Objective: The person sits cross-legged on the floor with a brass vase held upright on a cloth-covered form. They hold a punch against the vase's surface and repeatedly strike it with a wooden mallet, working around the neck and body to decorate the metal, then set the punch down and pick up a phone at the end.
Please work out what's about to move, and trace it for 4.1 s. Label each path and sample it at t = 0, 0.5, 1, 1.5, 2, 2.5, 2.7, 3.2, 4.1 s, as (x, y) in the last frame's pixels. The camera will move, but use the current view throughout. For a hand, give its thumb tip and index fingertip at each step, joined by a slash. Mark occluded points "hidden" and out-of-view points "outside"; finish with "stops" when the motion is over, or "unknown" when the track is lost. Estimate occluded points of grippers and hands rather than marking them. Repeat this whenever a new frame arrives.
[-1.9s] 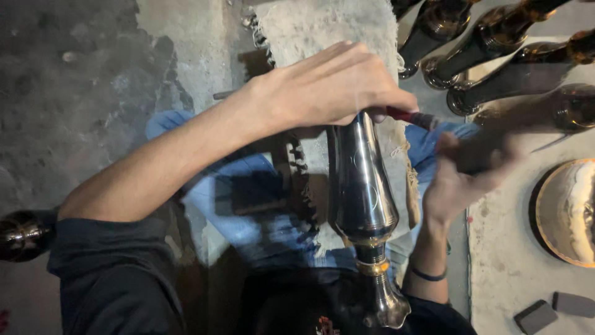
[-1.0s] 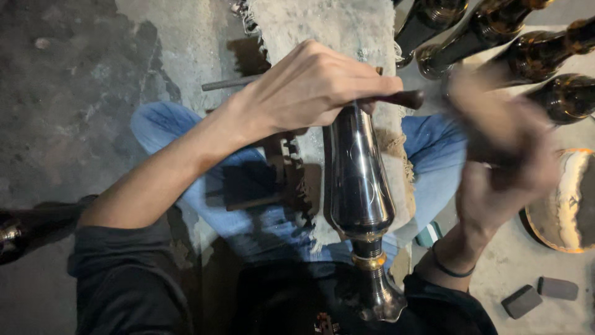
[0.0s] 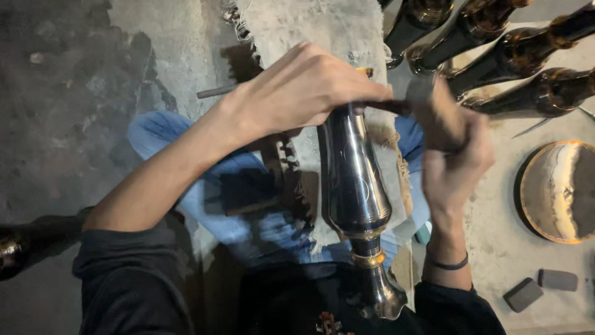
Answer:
red-handled metal punch: (389, 106) (372, 103) (334, 133) (413, 258) (401, 168) (389, 80) (405, 94) (404, 105) (399, 107)
wooden mallet stick: (439, 114) (547, 140) (424, 142) (407, 145) (457, 144) (459, 136) (470, 130) (473, 116) (455, 111)
left hand: (348, 92)/(389, 87) (348, 105)/(371, 93) (327, 114)/(349, 116) (400, 245)/(429, 237) (342, 181)/(382, 149) (372, 95)/(402, 69) (363, 91)/(403, 80) (372, 90)/(396, 91) (357, 92)/(390, 92)
right hand: (446, 143)/(456, 127) (481, 127)/(506, 108) (414, 171)/(432, 152) (389, 187)/(393, 167) (420, 169)/(436, 157) (425, 152)/(441, 151) (427, 144)/(441, 139) (446, 113)/(486, 105) (460, 110)/(492, 99)

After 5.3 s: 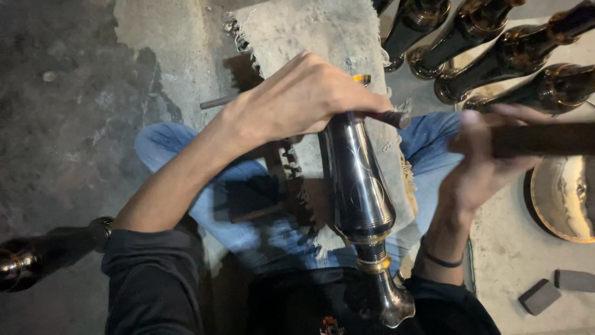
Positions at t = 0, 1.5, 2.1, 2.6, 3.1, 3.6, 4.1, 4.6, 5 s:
red-handled metal punch: (387, 117) (396, 244) (406, 111) (361, 105) (407, 210) (411, 71) (414, 95) (414, 104) (408, 109)
wooden mallet stick: (535, 140) (430, 173) (473, 148) (459, 160) (432, 170) (524, 153) (489, 116) (483, 107) (452, 112)
dark polished brass vase: (363, 198) (360, 181) (365, 197) (365, 197) (354, 180) (360, 197) stops
left hand: (355, 109)/(391, 105) (392, 229)/(410, 223) (395, 116)/(420, 106) (371, 129)/(382, 107) (410, 222)/(419, 204) (401, 97)/(422, 70) (377, 100)/(414, 82) (380, 105)/(420, 91) (375, 106)/(415, 92)
right hand: (465, 132)/(500, 121) (401, 200)/(411, 183) (424, 164)/(433, 165) (413, 184)/(418, 178) (407, 203)/(412, 175) (441, 160)/(461, 162) (419, 114)/(438, 112) (428, 81)/(445, 80) (422, 94)/(434, 82)

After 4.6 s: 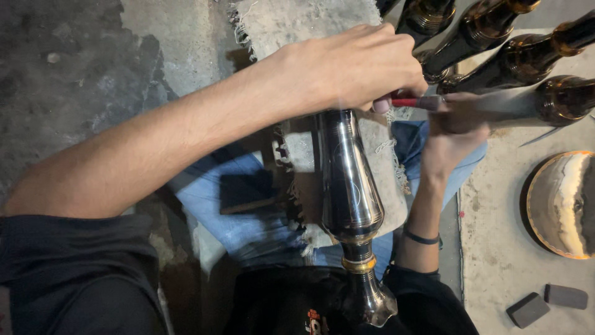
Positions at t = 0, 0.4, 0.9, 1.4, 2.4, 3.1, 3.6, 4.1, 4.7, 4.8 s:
red-handled metal punch: (412, 102) (405, 107) (409, 102) (407, 98) (404, 99) (394, 88) (391, 100) (387, 109) (373, 99) (368, 98)
wooden mallet stick: (483, 110) (450, 113) (519, 127) (508, 112) (450, 115) (527, 106) (454, 109) (439, 124) (530, 128) (455, 109)
left hand: (378, 101)/(419, 89) (372, 102)/(414, 90) (370, 103)/(420, 88) (373, 89)/(395, 84) (363, 79)/(403, 84) (369, 93)/(389, 81) (348, 85)/(393, 84) (344, 84)/(390, 87) (346, 98)/(375, 89) (343, 98)/(369, 89)
right hand: (428, 79)/(446, 79) (421, 93)/(434, 81) (457, 103)/(482, 109) (442, 95)/(452, 102) (426, 111)/(441, 101) (471, 103)/(496, 99) (459, 114)/(458, 99) (436, 127)/(447, 119) (490, 92)/(523, 84) (470, 111)/(488, 86)

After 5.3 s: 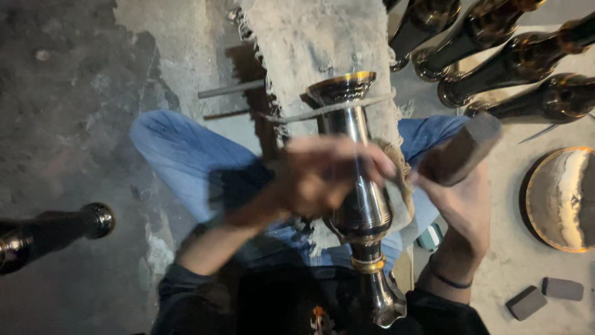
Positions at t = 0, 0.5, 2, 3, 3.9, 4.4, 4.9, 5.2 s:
red-handled metal punch: (408, 148) (440, 202) (411, 111) (397, 98) (389, 112) (368, 114) (333, 43) (412, 57)
wooden mallet stick: (462, 151) (435, 147) (517, 137) (550, 133) (544, 143) (463, 128) (464, 97) (478, 136)
left hand: (366, 167)/(382, 158) (428, 205)/(449, 193) (380, 94)/(393, 96) (362, 88)/(398, 80) (348, 98)/(388, 98) (349, 115)/(366, 104) (344, 72)/(349, 53) (396, 83)/(421, 51)
right hand: (408, 178)/(423, 163) (401, 182)/(407, 160) (451, 123)/(478, 117) (511, 92)/(567, 79) (493, 114)/(522, 114) (456, 123)/(466, 104) (431, 114)/(451, 105) (436, 140)/(456, 136)

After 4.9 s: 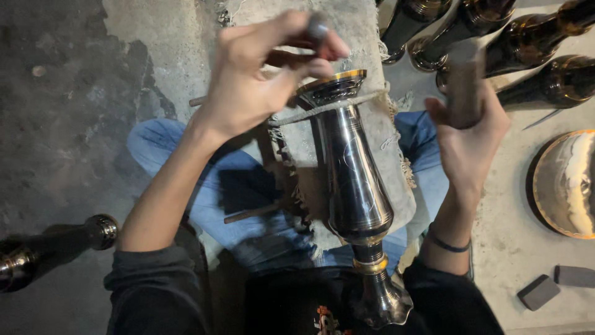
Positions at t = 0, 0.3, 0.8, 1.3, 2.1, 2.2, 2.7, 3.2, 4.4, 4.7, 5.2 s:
red-handled metal punch: (317, 35) (403, 45) (426, 56) (422, 73) (420, 71) (416, 70) (399, 45) (412, 58) (404, 63) (407, 72) (388, 60)
wooden mallet stick: (464, 84) (482, 124) (538, 89) (447, 96) (512, 88) (494, 69) (561, 48) (546, 58) (513, 77) (510, 74) (542, 29)
left hand: (331, 66)/(334, 45) (388, 74)/(413, 38) (392, 74)/(418, 44) (386, 80)/(423, 54) (381, 69)/(412, 57) (377, 70)/(416, 51) (366, 64)/(393, 37) (381, 71)/(411, 45) (378, 79)/(407, 49) (370, 79)/(406, 57) (354, 71)/(384, 45)
right hand: (430, 104)/(450, 93) (437, 131)/(458, 125) (458, 114)/(523, 95) (422, 130)/(460, 103) (455, 107)/(511, 77) (463, 101)/(520, 64) (509, 97)/(559, 27) (480, 106)/(526, 54) (474, 106)/(504, 95) (491, 83)/(553, 59) (530, 76)/(549, 31)

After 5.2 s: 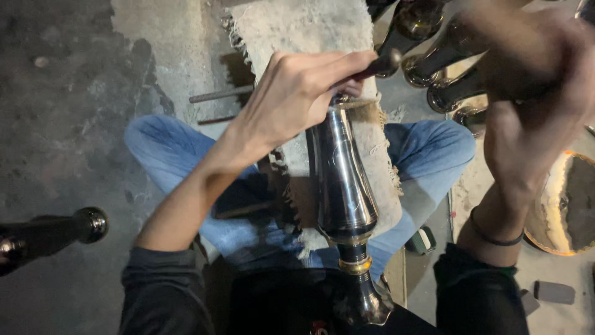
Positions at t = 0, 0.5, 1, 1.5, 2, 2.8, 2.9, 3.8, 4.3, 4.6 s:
red-handled metal punch: (377, 67) (344, 64) (382, 78) (373, 84) (376, 83) (331, 84) (330, 70) (340, 83) (339, 87) hidden
wooden mallet stick: (516, 47) (460, 24) (506, 85) (452, 87) (527, 95) (400, 45) (477, 25) (463, 66) (515, 57) (393, 74)
left hand: (346, 76)/(373, 53) (328, 76)/(344, 47) (357, 90)/(381, 63) (356, 92)/(379, 69) (353, 93)/(374, 72) (324, 89)/(331, 75) (328, 90)/(332, 69) (329, 91)/(349, 72) (319, 93)/(341, 77) (316, 94)/(331, 83)
right hand: (506, 89)/(520, 48) (522, 94)/(514, 29) (468, 111)/(525, 64) (437, 128)/(461, 83) (465, 100)/(515, 71) (466, 68)/(465, 5) (464, 67)/outside (450, 97)/(488, 45) (491, 94)/(533, 41) (471, 82)/(469, 36)

